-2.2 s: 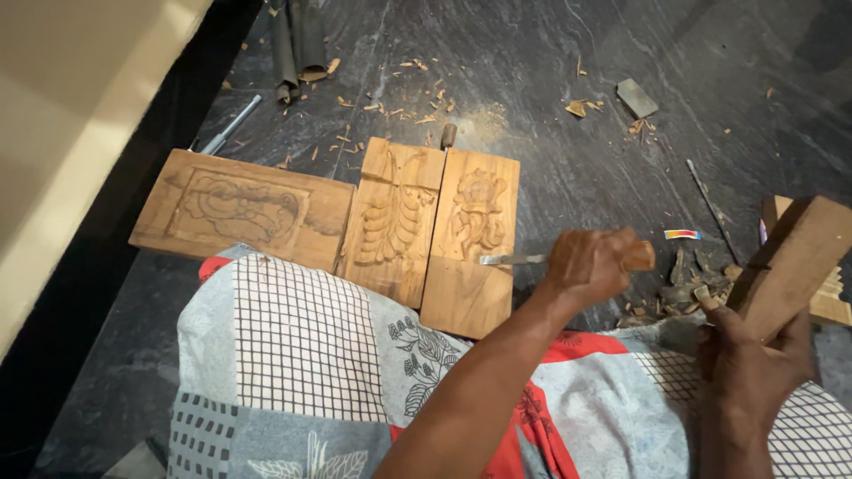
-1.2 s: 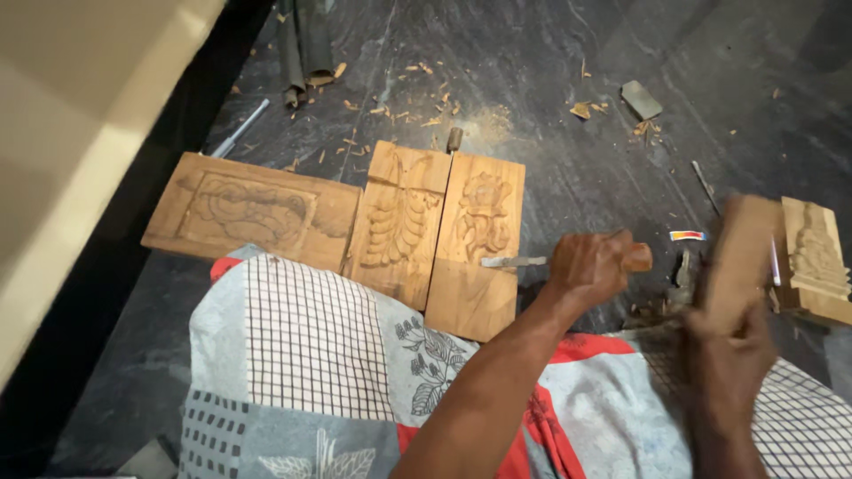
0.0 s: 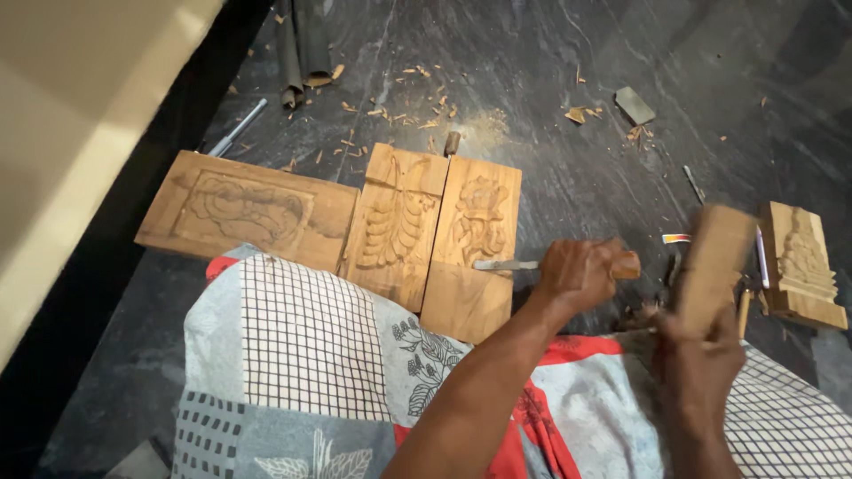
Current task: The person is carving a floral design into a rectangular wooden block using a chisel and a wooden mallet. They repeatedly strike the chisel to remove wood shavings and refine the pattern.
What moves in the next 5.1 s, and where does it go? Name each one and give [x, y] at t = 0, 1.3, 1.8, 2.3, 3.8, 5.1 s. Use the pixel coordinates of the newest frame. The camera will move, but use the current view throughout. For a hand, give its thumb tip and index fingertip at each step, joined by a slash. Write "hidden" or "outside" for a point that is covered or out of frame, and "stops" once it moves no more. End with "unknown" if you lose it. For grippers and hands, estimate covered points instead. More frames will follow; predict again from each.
wooden-handled chisel: [558, 265] [558, 269] [559, 259] [557, 264] [486, 202] [474, 195]
wooden block mallet: [707, 287] [687, 288] [747, 289] [686, 288] [789, 270] [652, 225]
left hand: [615, 264]/[621, 257] [604, 273]/[610, 261] [611, 262]/[616, 251] [602, 270]/[609, 259] [529, 185]/[518, 189] [493, 158]/[497, 155]
right hand: [663, 316]/[691, 305] [638, 323]/[680, 287] [686, 314]/[730, 290] [641, 326]/[683, 290] [687, 308]/[771, 282] [622, 290]/[709, 215]

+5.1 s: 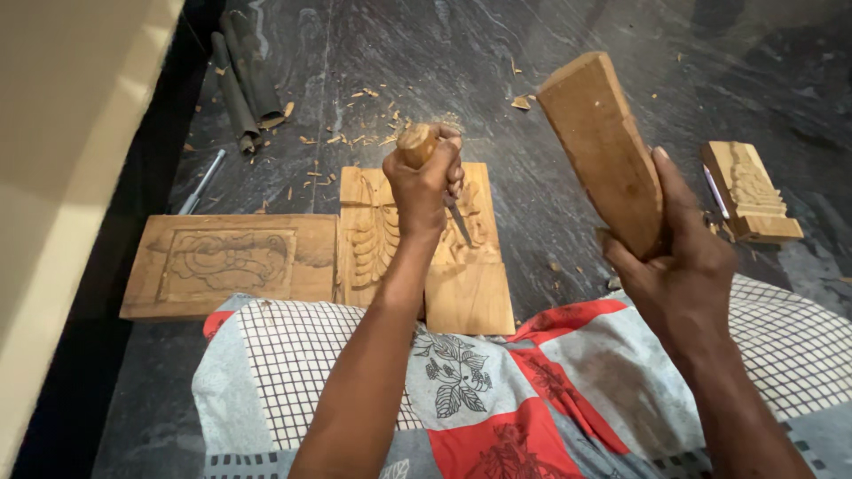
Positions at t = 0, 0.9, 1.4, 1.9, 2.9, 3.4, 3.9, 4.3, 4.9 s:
wooden-handled chisel: [439, 182] [455, 187] [469, 195] [414, 169] [412, 182] [438, 186] [450, 184] [453, 181] [481, 185]
wooden block mallet: [612, 170] [676, 153] [546, 138] [575, 260] [546, 261] [545, 260] [548, 259] [634, 182] [556, 91]
left hand: [449, 142]/[452, 138] [489, 163]/[484, 169] [500, 175]/[492, 173] [421, 118]/[413, 119] [425, 146]/[415, 121] [474, 154]/[468, 151] [488, 155]/[480, 153] [494, 155]/[486, 153] [511, 169]/[508, 154]
right hand: [599, 237]/[661, 148] [636, 233]/[740, 143] [576, 207]/[583, 115] [553, 277]/[562, 277] [533, 277]/[541, 278] [533, 277]/[542, 280] [536, 274]/[546, 279] [591, 236]/[611, 227] [586, 173]/[609, 72]

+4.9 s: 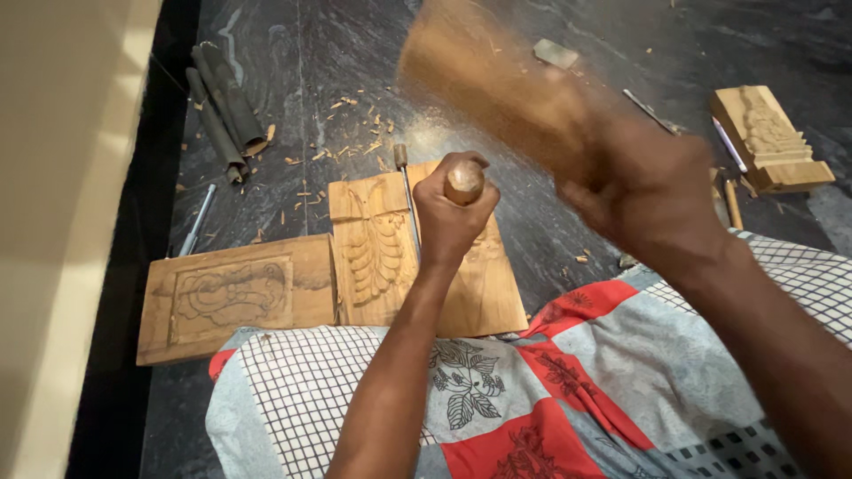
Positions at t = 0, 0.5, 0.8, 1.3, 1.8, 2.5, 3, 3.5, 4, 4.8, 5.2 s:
wooden-handled chisel: [461, 201] [428, 199] [441, 201] [438, 205] [467, 213] [473, 212] [410, 213] [428, 213] [425, 221] [375, 191] [510, 241]
wooden block mallet: [513, 100] [572, 120] [620, 96] [577, 117] [523, 158] [533, 163] [607, 251] [599, 247] [597, 244] [567, 248] [557, 243]
left hand: [489, 179]/[483, 165] [446, 166]/[446, 154] [465, 174]/[466, 162] [463, 177]/[466, 164] [495, 191]/[491, 182] [507, 199]/[501, 184] [418, 164]/[416, 153] [446, 180]/[446, 162] [441, 188]/[438, 173] [390, 171]/[366, 152] [564, 250]/[557, 222]
right hand: [562, 178]/[562, 72] [602, 208]/[632, 89] [626, 183]/[700, 60] [607, 209]/[647, 100] [588, 209]/[567, 133] [577, 232]/[584, 139] [594, 286]/[600, 270] [587, 286]/[600, 267] [585, 284]/[596, 270] [555, 275]/[566, 266] [553, 280]/[575, 254]

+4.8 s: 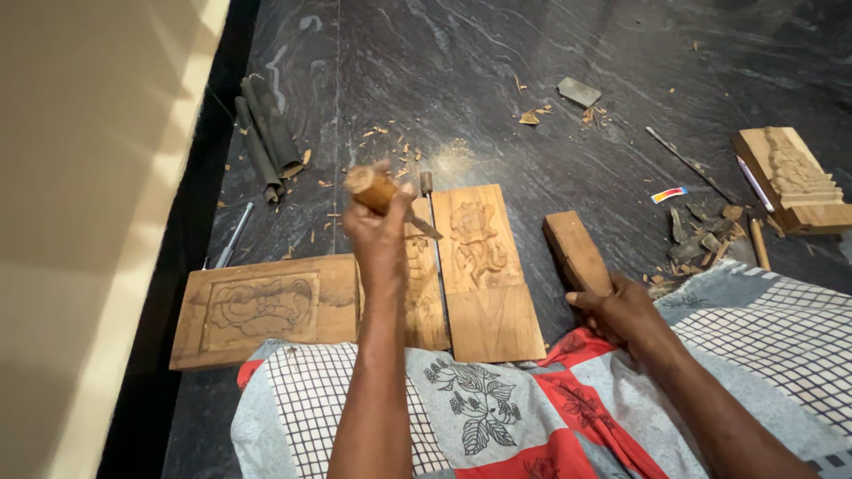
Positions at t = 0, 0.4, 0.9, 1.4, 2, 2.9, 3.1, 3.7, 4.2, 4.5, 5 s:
wooden-handled chisel: [398, 208] [528, 260] [616, 298] [595, 288] [553, 297] [519, 308] [518, 307] [511, 305] [559, 294] [560, 279] [555, 270]
wooden block mallet: [584, 269] [575, 264] [568, 265] stops
left hand: [413, 189]/[391, 170] [582, 270]/[575, 242] [618, 326]/[698, 301] [486, 295]/[465, 255] [475, 301]/[471, 252] [520, 327]/[443, 281] [526, 326]/[447, 289] [486, 315]/[443, 283] [539, 327]/[447, 284] [550, 369]/[477, 304] [465, 298]/[443, 268]
right hand: [572, 296]/[583, 287] [570, 301]/[593, 276] [640, 284]/[607, 278] [583, 306]/[583, 289] [556, 326]/[555, 292] [528, 337]/[514, 306] [520, 322]/[508, 300] [513, 337]/[501, 302] [567, 320]/[576, 286] [553, 300]/[567, 278] [546, 302]/[567, 266]

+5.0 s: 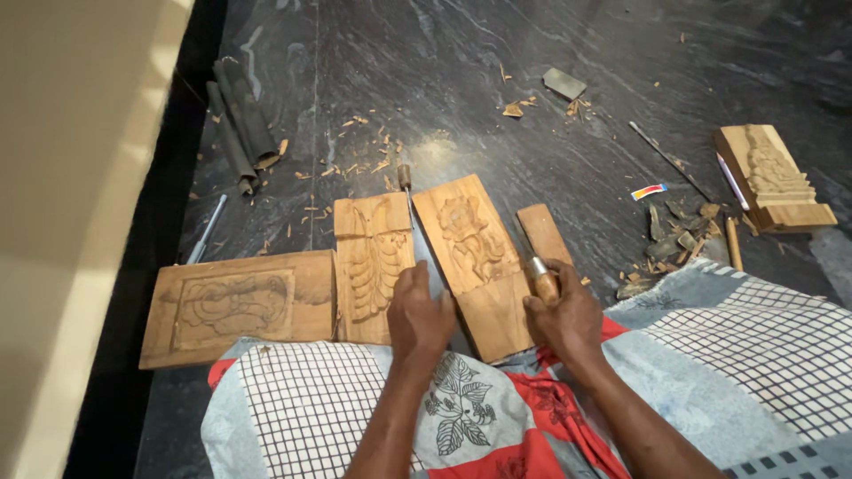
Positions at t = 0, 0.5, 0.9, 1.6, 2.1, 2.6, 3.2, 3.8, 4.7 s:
wooden-handled chisel: [538, 267] [503, 284] [526, 276] [544, 269] [518, 265] [514, 280] [511, 281] [504, 271] [511, 258]
wooden block mallet: [552, 259] [552, 259] [552, 259] [552, 252] [653, 245] [647, 299] [603, 316] [592, 311] [620, 294]
wooden block with flower carving: [477, 267] [458, 273] [451, 262] stops
left hand: [447, 294]/[425, 264] [465, 321]/[459, 318] [538, 334]/[526, 272] [583, 296]/[601, 246] [568, 268]/[553, 262] [572, 301]/[555, 280] [565, 302]/[551, 285] [554, 292]/[538, 277] [562, 258]/[544, 252]
right hand: [528, 298]/[549, 263] [497, 314]/[505, 293] [551, 310]/[548, 275] [566, 297]/[576, 260] [623, 275]/[640, 265] [603, 337]/[668, 287] [589, 358]/[637, 316] [577, 349]/[639, 291] [586, 330]/[644, 272]

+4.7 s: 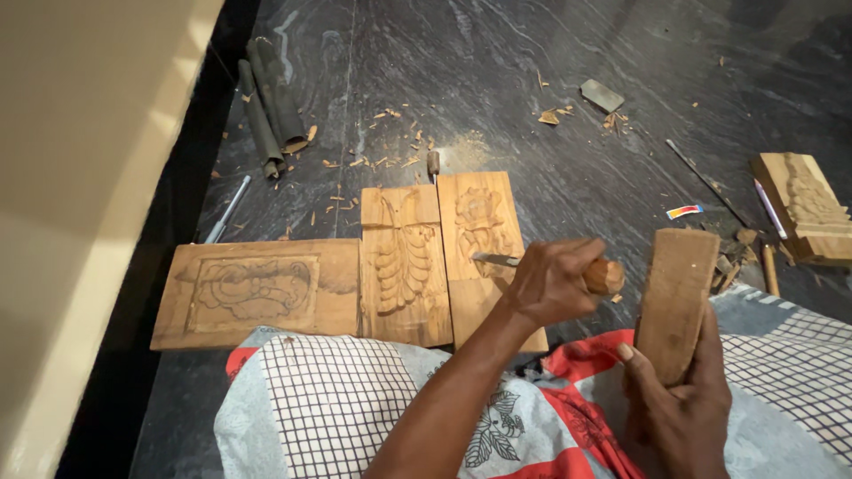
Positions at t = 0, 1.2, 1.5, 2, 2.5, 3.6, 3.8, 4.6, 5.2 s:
wooden-handled chisel: [550, 267] [546, 242] [551, 266] [545, 265] [542, 269] [539, 267] [536, 270] [530, 271] [391, 185]
wooden block mallet: [674, 317] [695, 312] [726, 290] [691, 300] [666, 308] [691, 307] [652, 311] [641, 310] [561, 262]
left hand: [603, 273]/[587, 264] [594, 244]/[587, 223] [603, 269]/[593, 262] [599, 275]/[591, 262] [599, 278]/[590, 267] [589, 276]/[583, 263] [590, 281]/[582, 269] [579, 281]/[574, 273] [409, 142]/[395, 127]
right hand: [626, 349]/[693, 295] [643, 341]/[708, 291] [643, 319]/[711, 281] [637, 333]/[681, 308] [627, 339]/[665, 317] [633, 340]/[695, 297] [616, 346]/[679, 299] [607, 346]/[681, 299] [536, 288]/[566, 259]

